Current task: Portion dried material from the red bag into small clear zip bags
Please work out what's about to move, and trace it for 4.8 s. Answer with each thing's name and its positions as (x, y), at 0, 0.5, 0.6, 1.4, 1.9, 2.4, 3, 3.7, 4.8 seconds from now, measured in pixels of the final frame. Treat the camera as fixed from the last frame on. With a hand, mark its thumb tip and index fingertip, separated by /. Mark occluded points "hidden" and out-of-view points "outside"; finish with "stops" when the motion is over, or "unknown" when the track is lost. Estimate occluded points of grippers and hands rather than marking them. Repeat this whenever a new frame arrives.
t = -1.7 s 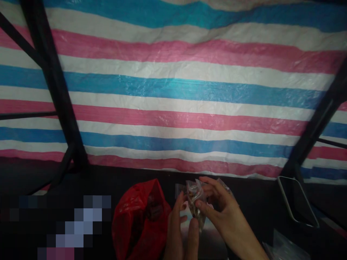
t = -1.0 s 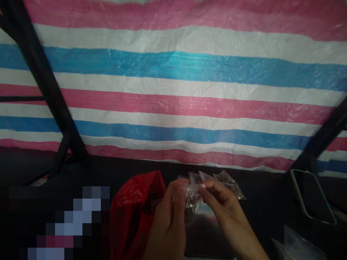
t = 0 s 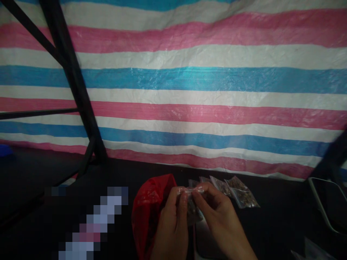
red plastic bag: (151, 209) (151, 209) (151, 209) (151, 209) (157, 220) (154, 211) (160, 217) (162, 218) (155, 213)
small clear zip bag: (192, 206) (191, 205) (192, 208) (234, 194) (229, 192) stops
left hand: (186, 192)/(191, 192) (187, 194)/(188, 194) (188, 198)/(191, 202) (173, 206)/(180, 197) (144, 193)/(146, 184) (132, 202)/(141, 183) (133, 233)/(155, 201) (135, 234)/(149, 197) (156, 207)/(163, 201)
right hand: (192, 190)/(191, 195) (187, 195)/(187, 198) (189, 197)/(191, 203) (230, 189)/(230, 188) (171, 250)/(158, 224) (194, 217)/(174, 212) (177, 210)/(175, 200) (185, 208)/(176, 197) outside/(308, 254)

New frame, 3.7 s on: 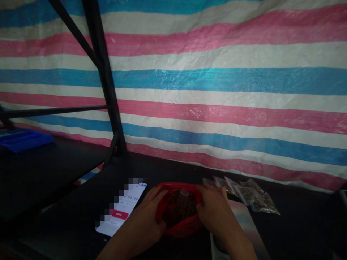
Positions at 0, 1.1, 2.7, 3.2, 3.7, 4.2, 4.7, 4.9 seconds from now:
red plastic bag: (181, 209) (170, 205) stops
small clear zip bag: hidden outside hidden hidden (161, 225) (165, 222) (171, 222) (168, 221)
small clear scoop cup: (184, 196) (184, 196) (172, 197) (175, 200) (179, 204) (183, 208) (170, 219) (164, 216)
left hand: (156, 220)/(167, 190) (181, 198)/(185, 194) unknown
right hand: (202, 203)/(193, 193) outside (183, 198)/(167, 193) (194, 205)/(184, 207) (189, 228)/(175, 221) (188, 219)/(179, 204) (181, 225)/(160, 211) (176, 216)/(157, 206)

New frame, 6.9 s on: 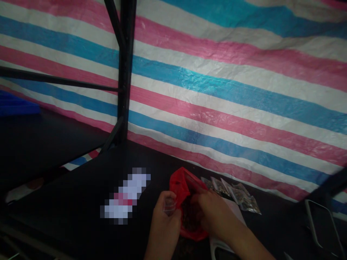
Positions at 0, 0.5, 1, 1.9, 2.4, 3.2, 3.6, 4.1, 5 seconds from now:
red plastic bag: (188, 202) (186, 202) (187, 202) (184, 198) (182, 193) (184, 192) (184, 192) (179, 194) (183, 197)
small clear zip bag: (169, 207) (161, 206) (167, 211) (161, 199) (159, 193) (171, 197) (172, 197) (158, 194) (161, 189)
small clear scoop cup: hidden hidden hidden (188, 204) (183, 201) (183, 192) (181, 189) (186, 195) (187, 188)
left hand: (178, 209)/(177, 198) (173, 203)/(167, 195) (178, 211)/(173, 199) (171, 201)/(167, 190) (168, 199)/(168, 191) (179, 197)/(180, 188) (183, 192)/(182, 186) (167, 186)/(164, 182) (174, 185)/(167, 179)
right hand: (203, 216)/(190, 211) (209, 206)/(192, 205) (200, 208)/(188, 206) (193, 214)/(185, 205) (186, 206)/(179, 197) (188, 199)/(174, 188) (188, 190)/(173, 183) (194, 197)/(182, 189) (190, 193)/(185, 188)

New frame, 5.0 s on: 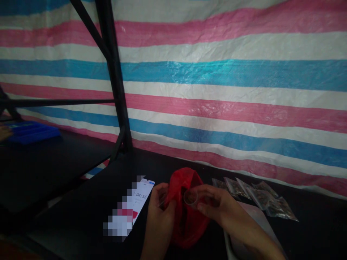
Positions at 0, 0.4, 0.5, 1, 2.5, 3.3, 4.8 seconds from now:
red plastic bag: (187, 207) (186, 204) (186, 204) (186, 204) (187, 207) (184, 195) (184, 195)
small clear zip bag: (163, 199) (170, 203) (171, 204) (161, 199) (162, 194) hidden (176, 199)
small clear scoop cup: (190, 197) (178, 195) (176, 195) (189, 197) (189, 196) (181, 191) hidden
left hand: (176, 194)/(170, 186) (182, 199)/(171, 184) (182, 199)/(172, 184) (172, 193)/(163, 185) (176, 192)/(166, 180) unknown
right hand: (194, 204)/(188, 197) (186, 201)/(173, 189) (184, 199)/(168, 190) (195, 201)/(182, 192) (197, 203)/(187, 195) (191, 194)/(173, 184) (195, 211)/(181, 205)

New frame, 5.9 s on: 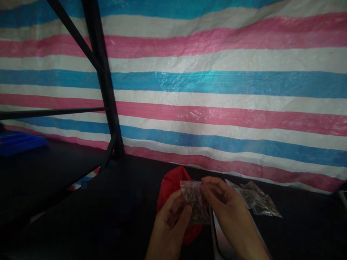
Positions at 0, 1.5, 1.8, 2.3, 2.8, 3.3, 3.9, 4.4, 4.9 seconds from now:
red plastic bag: (176, 199) (176, 199) (176, 199) (180, 202) (181, 212) (175, 215) (180, 216) (179, 215) (186, 213)
small clear zip bag: (195, 203) (249, 229) (249, 229) (245, 227) (233, 205) (184, 195) (196, 198) (237, 219) (243, 214)
left hand: (191, 201)/(188, 187) (189, 219)/(200, 222) (191, 218)/(202, 221) (180, 195)/(179, 185) (164, 190)/(160, 183) (160, 193)/(156, 183) (159, 192)/(156, 183) (163, 194)/(155, 182) (176, 215)/(185, 208)
right hand: (199, 184)/(199, 182) (288, 200)/(281, 199) (269, 202)/(262, 204) (238, 220)/(238, 201) (228, 211)/(224, 192) (194, 201)/(181, 185) (198, 197)/(198, 181) (241, 214)/(233, 195) (231, 213)/(222, 204)

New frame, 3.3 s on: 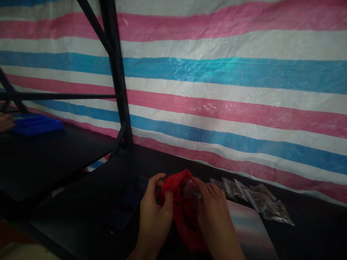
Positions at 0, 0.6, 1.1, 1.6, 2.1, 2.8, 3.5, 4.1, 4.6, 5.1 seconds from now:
red plastic bag: (182, 208) (187, 210) (187, 210) (196, 210) (186, 208) (184, 209) (186, 204) stops
small clear zip bag: (192, 191) (206, 195) (249, 222) (261, 221) (264, 232) (264, 232) (264, 232) (251, 218) (260, 217) (256, 230)
left hand: (169, 186)/(164, 176) (168, 185)/(165, 176) (172, 188)/(164, 174) (185, 211)/(196, 205) (195, 204)/(194, 198) (175, 200)/(176, 194) (179, 201)/(182, 189) unknown
right hand: (202, 197)/(189, 180) (208, 195)/(207, 178) (253, 217)/(244, 196) (244, 216)/(234, 206) (203, 236)/(196, 235) (208, 216)/(203, 214) (261, 201)/(257, 182) (250, 224)/(245, 208) (252, 214)/(251, 213) (245, 215)/(242, 215)

